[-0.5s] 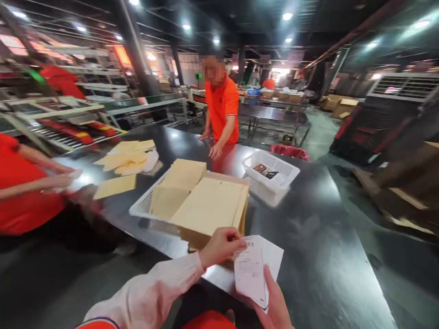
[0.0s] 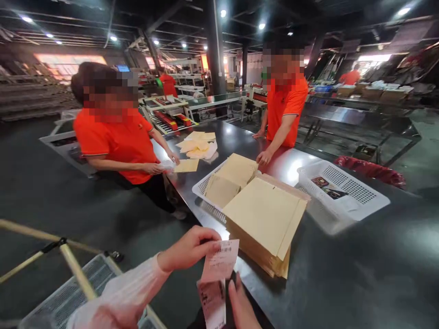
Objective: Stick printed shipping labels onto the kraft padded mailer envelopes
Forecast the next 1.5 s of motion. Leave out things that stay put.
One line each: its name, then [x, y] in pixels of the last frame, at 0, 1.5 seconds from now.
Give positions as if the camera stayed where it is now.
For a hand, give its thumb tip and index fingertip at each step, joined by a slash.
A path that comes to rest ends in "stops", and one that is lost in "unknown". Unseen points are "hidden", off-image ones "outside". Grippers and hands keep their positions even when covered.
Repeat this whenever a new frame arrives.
strip of printed shipping labels: [217, 279] [227, 243]
left hand: [224, 244]/[220, 251] [238, 233]/[244, 234]

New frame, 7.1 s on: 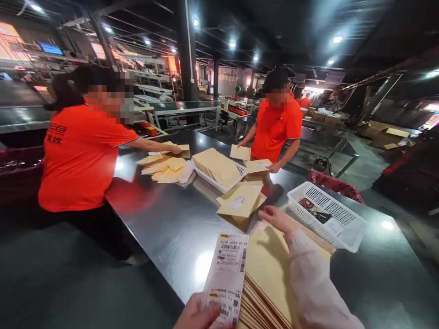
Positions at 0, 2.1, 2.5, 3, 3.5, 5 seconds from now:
strip of printed shipping labels: [225, 279] [199, 309] [215, 312] outside outside hidden
kraft padded mailer: hidden [291, 275] [291, 275] [291, 275] [291, 275] [293, 283]
left hand: [221, 303]/[231, 304] [201, 291]/[202, 291] [185, 258]/[195, 227] [240, 324]/[237, 299] outside unknown
right hand: [257, 221]/[262, 215] [224, 245]/[210, 234] [216, 319]/[212, 303] [242, 321]/[237, 311] outside [343, 265]/[373, 264]

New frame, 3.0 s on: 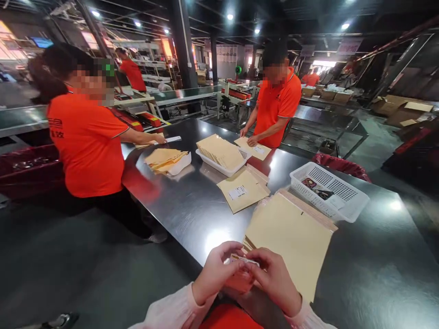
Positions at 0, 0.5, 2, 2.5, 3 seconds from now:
strip of printed shipping labels: [240, 272] [256, 283] hidden hidden [227, 254]
kraft padded mailer: [291, 238] [291, 238] [293, 244] [243, 190] [225, 186]
left hand: [245, 263]/[243, 250] [261, 278]/[253, 271] unknown
right hand: [246, 262]/[243, 258] [263, 271]/[259, 270] [338, 227]/[367, 226] [267, 171]/[280, 166] [228, 249]/[225, 250]

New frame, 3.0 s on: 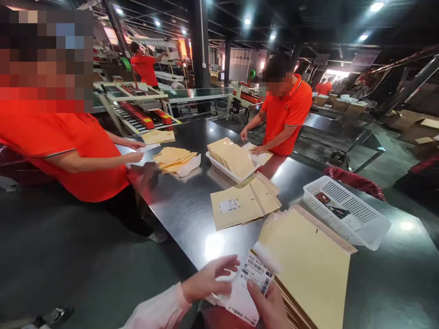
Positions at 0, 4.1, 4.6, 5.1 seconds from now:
strip of printed shipping labels: [246, 288] hidden hidden [249, 269]
kraft padded mailer: hidden [312, 276] [301, 229] [289, 181]
right hand: [248, 282]/[241, 278] [323, 272]/[352, 282] unknown

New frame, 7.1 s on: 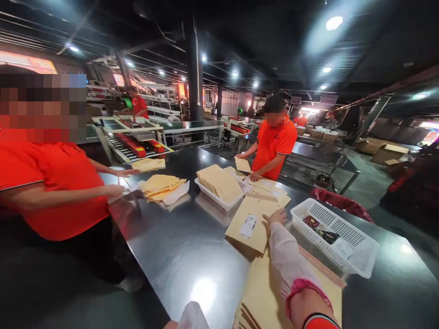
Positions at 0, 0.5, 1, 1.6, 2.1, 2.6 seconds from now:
strip of printed shipping labels: hidden [248, 325] outside outside outside [206, 305]
kraft padded mailer: [252, 222] [244, 228] stops
kraft padded mailer: [281, 292] [281, 292] [281, 292] [281, 292] [300, 298] [283, 245]
right hand: [265, 208]/[273, 209] outside/[248, 317] outside [303, 287]/[313, 283] [321, 286]/[335, 286] [307, 244]/[314, 244]

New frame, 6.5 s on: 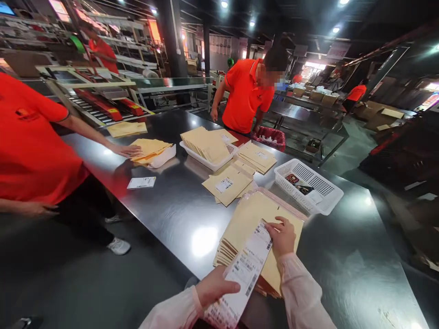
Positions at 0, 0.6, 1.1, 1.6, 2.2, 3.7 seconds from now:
strip of printed shipping labels: [240, 283] [212, 280] [214, 255] [215, 234] [236, 286] [212, 241]
kraft padded mailer: [264, 236] [270, 244] [242, 181] [220, 180] [220, 180] hidden
left hand: [241, 293]/[248, 284] [206, 300]/[214, 294] unknown
right hand: [266, 226]/[266, 226] [290, 242]/[317, 249] [259, 169]/[271, 168] [209, 238]/[210, 234] [245, 259]/[245, 263] [211, 240]/[209, 234]

